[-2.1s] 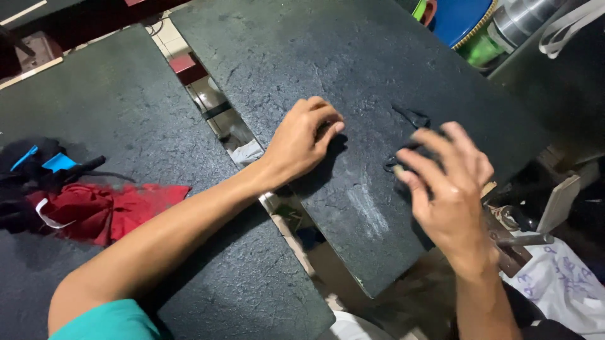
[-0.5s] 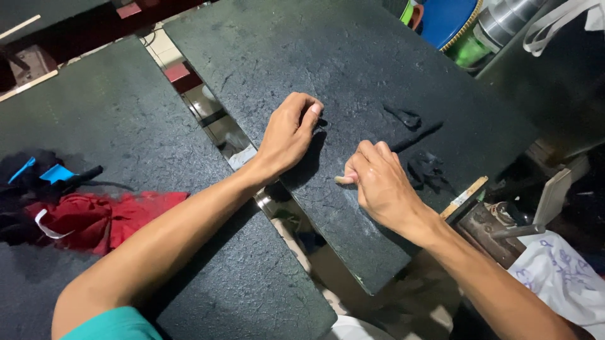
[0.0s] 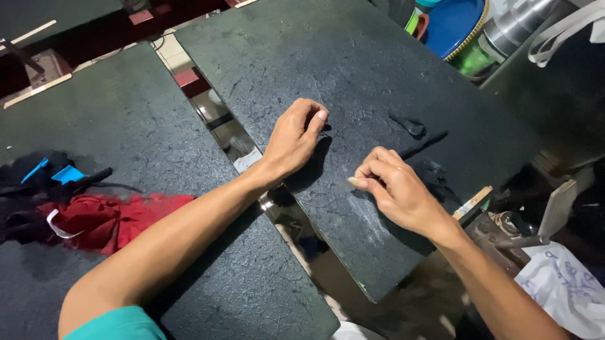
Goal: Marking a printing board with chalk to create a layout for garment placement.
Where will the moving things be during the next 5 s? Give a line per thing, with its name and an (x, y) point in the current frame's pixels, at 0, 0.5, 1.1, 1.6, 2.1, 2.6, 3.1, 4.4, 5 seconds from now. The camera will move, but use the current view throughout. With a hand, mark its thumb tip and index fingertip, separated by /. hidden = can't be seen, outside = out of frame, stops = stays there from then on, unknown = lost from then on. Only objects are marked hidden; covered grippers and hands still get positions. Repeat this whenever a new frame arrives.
left hand: (322, 110)/(325, 113) (321, 110)/(326, 114) (323, 112)/(326, 116) (323, 111)/(324, 117) (322, 111)/(325, 115) (310, 101)/(318, 108) (288, 93)/(298, 95) (324, 108)/(326, 114) (321, 120)/(329, 117)
right hand: (360, 180)/(364, 188) (350, 185)/(349, 190) (354, 180)/(359, 190) (367, 173)/(369, 182) (350, 182)/(358, 188) (369, 135)/(371, 146) (344, 99)/(336, 100) (349, 72)/(335, 87) (421, 187)/(423, 160)

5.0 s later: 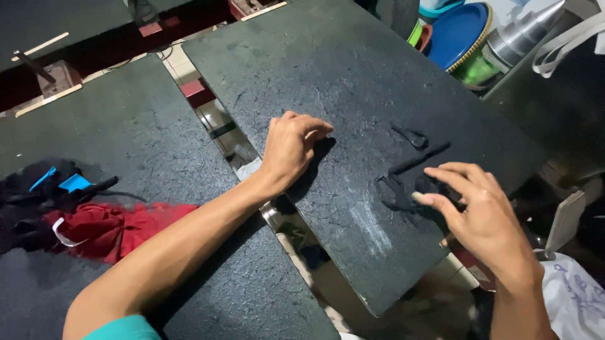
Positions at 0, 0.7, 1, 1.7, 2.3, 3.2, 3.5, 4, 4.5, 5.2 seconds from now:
black cloth wad: (427, 192) (499, 165) (396, 212) (365, 242) (360, 247) (350, 205) (388, 243) (380, 253) (365, 219) (383, 241)
left hand: (324, 131)/(332, 129) (329, 136)/(327, 137) (336, 138)/(324, 140) (331, 134)/(326, 135) stops
right hand: (424, 199)/(426, 172) (517, 155)/(534, 169) (389, 220)/(396, 200) (358, 252)/(343, 230) (377, 260)/(347, 242) (340, 201)/(343, 193) (381, 249)/(391, 248) (370, 260)/(375, 244) (349, 217)/(351, 215) (367, 245)/(367, 232)

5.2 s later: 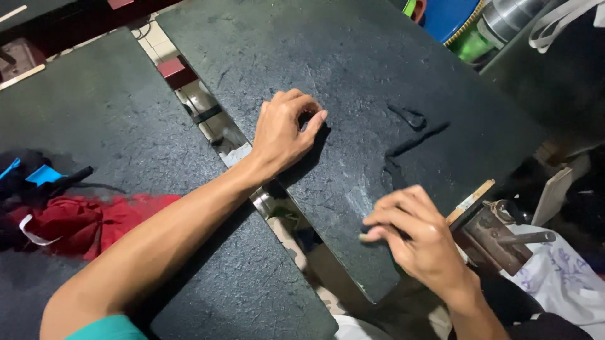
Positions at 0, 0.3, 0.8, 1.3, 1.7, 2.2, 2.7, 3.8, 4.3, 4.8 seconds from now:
black cloth wad: (380, 229) (358, 196) (396, 251) (386, 178) (383, 166) (381, 170) (385, 168) (582, 161) outside (474, 217)
black fabric strip: (419, 139) (419, 139) (419, 139) (419, 139) (419, 139) (419, 139) (419, 139) (419, 139) (445, 100) (381, 66)
left hand: (324, 114)/(318, 118) (324, 115)/(318, 119) (323, 115)/(315, 119) (358, 137)/(357, 137) (379, 177)/(375, 159) (375, 179)/(374, 154) (372, 171)/(375, 161) (388, 188)/(407, 152) (430, 97)/(434, 91) (366, 80)/(356, 71)
right hand: (363, 233)/(363, 219) (343, 198)/(344, 194) (383, 255)/(382, 243) (392, 163)/(392, 156) (381, 173)/(389, 153) (398, 166)/(394, 164) (404, 168)/(411, 156) (577, 161)/(582, 160) outside (467, 216)/(478, 195)

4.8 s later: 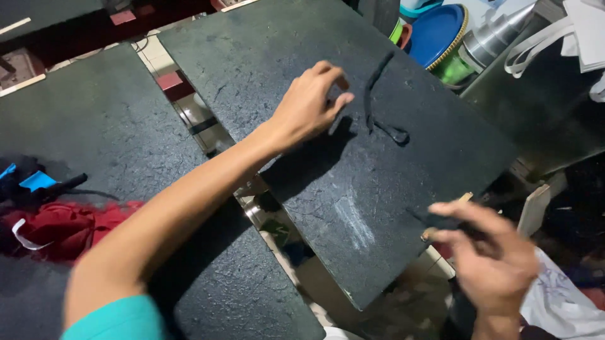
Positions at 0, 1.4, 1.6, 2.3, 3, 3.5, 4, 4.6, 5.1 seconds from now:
black cloth wad: (452, 225) (363, 243) (354, 222) (366, 259) (362, 226) stops
left hand: (354, 98)/(344, 90) (289, 88)/(298, 93) (289, 90)/(299, 95) (293, 93)/(301, 102) (323, 133)/(323, 129) (346, 174)/(360, 164) (344, 173)/(357, 163) (344, 176)/(356, 166) (346, 176)/(360, 168)
right hand: (446, 224)/(454, 204) (370, 235)/(351, 244) (359, 210)/(342, 221) (355, 247)/(351, 253) (366, 214)/(348, 226) (362, 219)/(344, 231) (365, 218)/(351, 229) (359, 218)/(345, 229) (362, 222)/(348, 234)

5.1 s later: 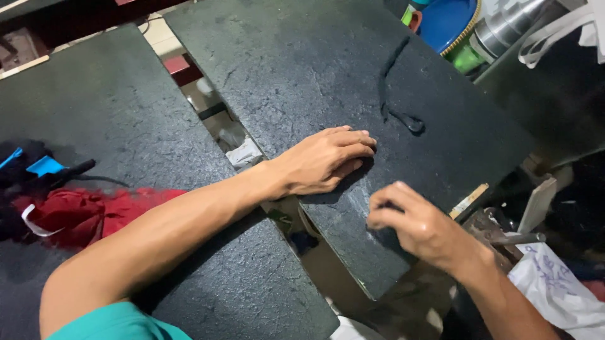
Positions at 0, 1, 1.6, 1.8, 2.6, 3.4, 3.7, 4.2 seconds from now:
black cloth wad: (383, 217) (389, 214) (365, 206) (358, 189) (345, 170) (351, 161) (332, 176) (332, 146)
left hand: (363, 165)/(377, 157) (340, 145)/(346, 114) (332, 129)/(330, 125) (329, 126)/(323, 125) (322, 121)/(319, 117) (323, 117)/(314, 114) (326, 115)/(323, 110) (315, 102)/(319, 101)
right hand: (379, 212)/(364, 224) (392, 207)/(373, 220) (366, 192)/(349, 204) (359, 174)/(343, 186) (343, 153)/(332, 167) (350, 145)/(344, 158) (329, 164)/(323, 175) (325, 139)/(324, 144)

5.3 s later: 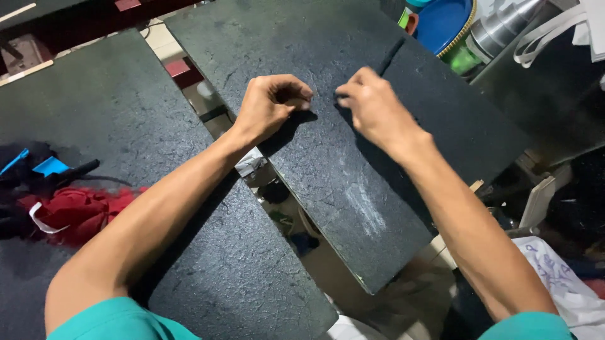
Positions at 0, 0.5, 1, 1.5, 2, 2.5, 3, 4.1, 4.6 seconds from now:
black cloth wad: (344, 100) (350, 129) (341, 142) (345, 152) (353, 156) (440, 127) hidden (442, 137) (442, 137)
left hand: (312, 107)/(315, 98) (319, 107)/(319, 103) (314, 103)/(313, 102) (314, 105)/(320, 103) (326, 123)/(320, 119) (333, 139)/(355, 137) (339, 149)/(353, 120) (365, 279)/(334, 187) (364, 291)/(337, 196)
right hand: (342, 104)/(338, 102) (351, 121)/(343, 129) (349, 127)/(338, 142) (351, 140)/(339, 149) (363, 150)/(345, 159) (430, 120)/(431, 114) (396, 143)/(388, 125) (386, 170)/(385, 160) (386, 157)/(386, 156)

